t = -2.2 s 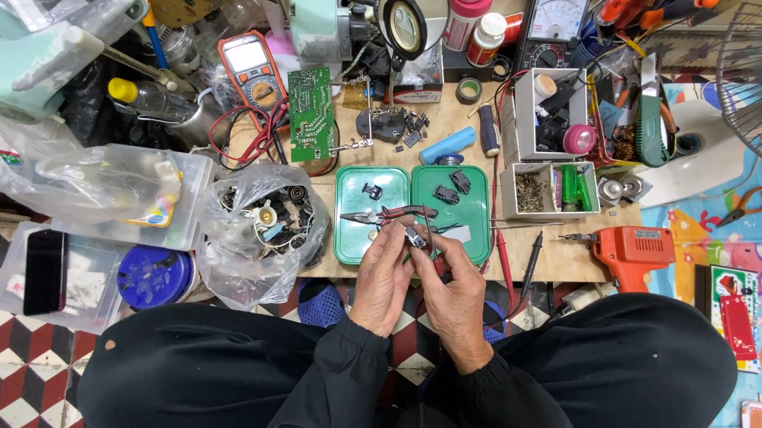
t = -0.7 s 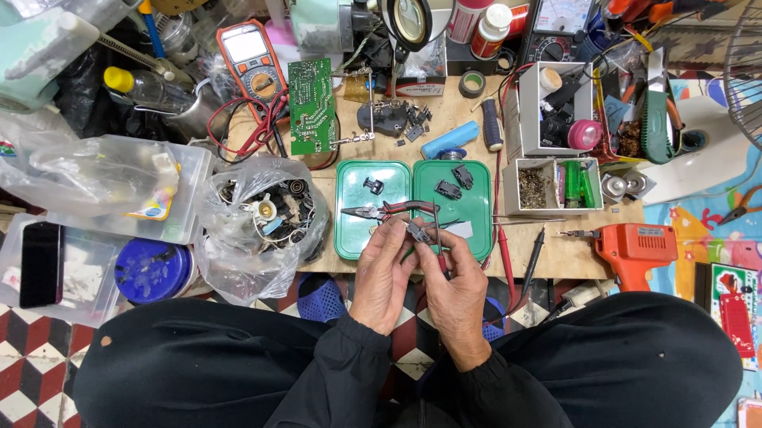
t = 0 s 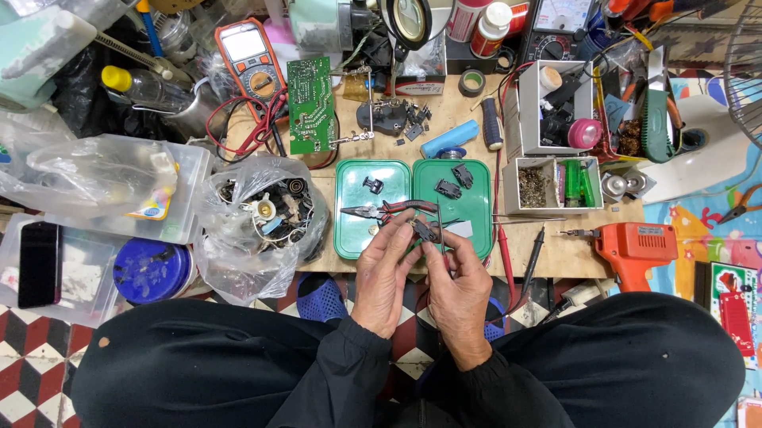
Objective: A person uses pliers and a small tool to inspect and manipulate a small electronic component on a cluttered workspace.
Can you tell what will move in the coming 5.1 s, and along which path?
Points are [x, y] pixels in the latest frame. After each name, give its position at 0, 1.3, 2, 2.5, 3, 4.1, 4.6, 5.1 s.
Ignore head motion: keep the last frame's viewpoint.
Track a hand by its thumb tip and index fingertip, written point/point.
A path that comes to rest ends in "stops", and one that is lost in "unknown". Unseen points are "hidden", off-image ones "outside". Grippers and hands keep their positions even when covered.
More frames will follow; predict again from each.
black-handled screwdriver: [443, 246] [445, 247] [446, 250] [446, 249] [444, 249] [452, 248] [459, 247] [464, 248]
left hand: [405, 235]/[411, 213] [409, 240]/[406, 226] [411, 242]/[409, 229] [411, 236]/[410, 224] [410, 236]/[407, 225] [411, 236]/[412, 234] [413, 238]/[419, 237] [410, 239]/[415, 243]
right hand: [425, 251]/[432, 235] [428, 252]/[434, 239] [430, 253]/[435, 243] [427, 249]/[435, 231] [428, 250]/[435, 231] [442, 245]/[435, 239] [453, 238]/[442, 247] [447, 241]/[446, 234]

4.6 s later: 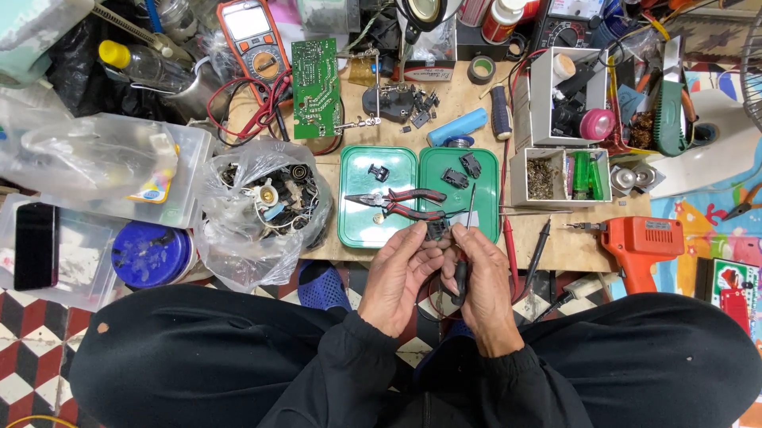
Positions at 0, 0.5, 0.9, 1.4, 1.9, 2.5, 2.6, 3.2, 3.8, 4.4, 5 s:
black-handled screwdriver: [466, 238] [471, 239] [472, 239] [476, 240] [478, 240] [480, 249] [483, 260] [469, 272] stops
left hand: [419, 227]/[424, 226] [416, 228]/[420, 233] [419, 229]/[421, 236] [421, 229]/[421, 234] [421, 232]/[424, 237] [422, 239]/[424, 228] [419, 240]/[422, 226] [416, 238]/[417, 220] [418, 241]/[422, 224] [430, 243]/[430, 219] [439, 246]/[435, 221]
right hand: [460, 228]/[448, 237] [453, 231]/[452, 224] [451, 234]/[451, 228] [452, 233]/[458, 223] [452, 234]/[458, 221] [486, 238]/[458, 227] [485, 261]/[463, 243] [469, 283]/[462, 262] [463, 281]/[455, 259] [465, 277]/[454, 257] [463, 283]/[459, 256]

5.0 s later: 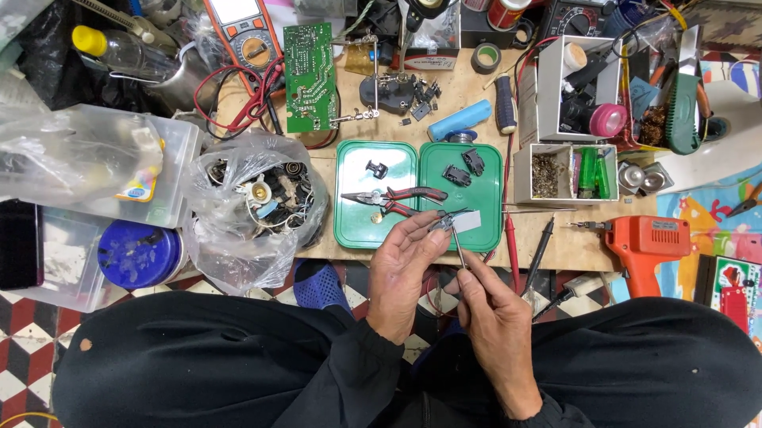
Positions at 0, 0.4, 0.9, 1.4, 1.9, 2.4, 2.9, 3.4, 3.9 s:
small black switch component: [442, 224] [442, 224] [439, 222] [439, 224] [436, 225] [426, 221] stops
left hand: [439, 242]/[435, 216] [439, 242]/[435, 217] [436, 242]/[436, 219] [431, 238]/[437, 215] [421, 231]/[424, 208] [410, 223]/[417, 200] [410, 221]/[420, 201] [413, 221]/[426, 203] [417, 222]/[428, 201]
right hand: [462, 280]/[459, 252] [458, 281]/[459, 253] [459, 281]/[456, 252] [469, 282]/[461, 257] [465, 283]/[457, 259] [457, 289]/[450, 267] [470, 287]/[461, 261] [468, 277]/[460, 254] [476, 276]/[461, 253]

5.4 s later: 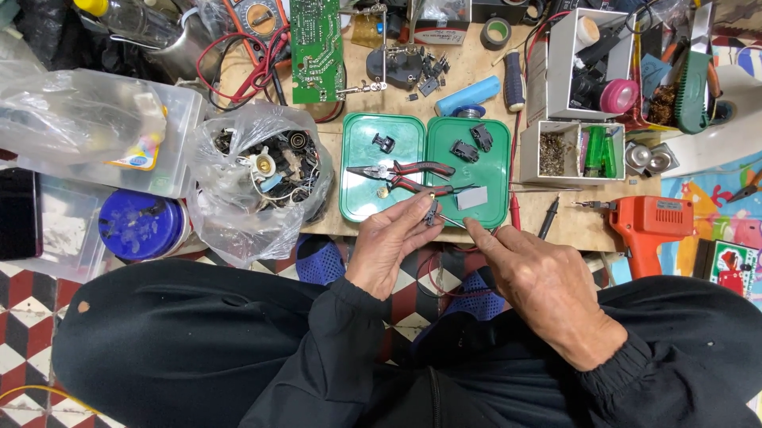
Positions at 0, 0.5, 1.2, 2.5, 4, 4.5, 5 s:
right hand: [501, 260]/[472, 216] [496, 259]/[474, 222] [478, 233]/[477, 250] [498, 239]/[467, 217] [494, 254]/[489, 241] [493, 253]/[487, 244] [493, 255]/[475, 253]

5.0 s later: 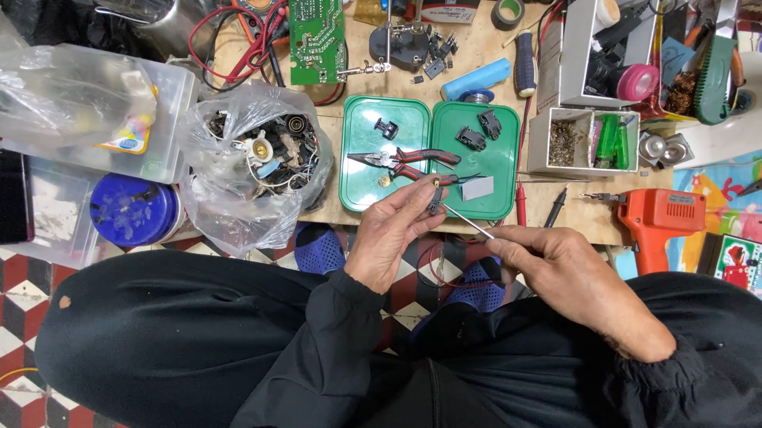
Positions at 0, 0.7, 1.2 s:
right hand: [500, 248]/[481, 246] [506, 248]/[495, 228] [499, 247]/[491, 234]

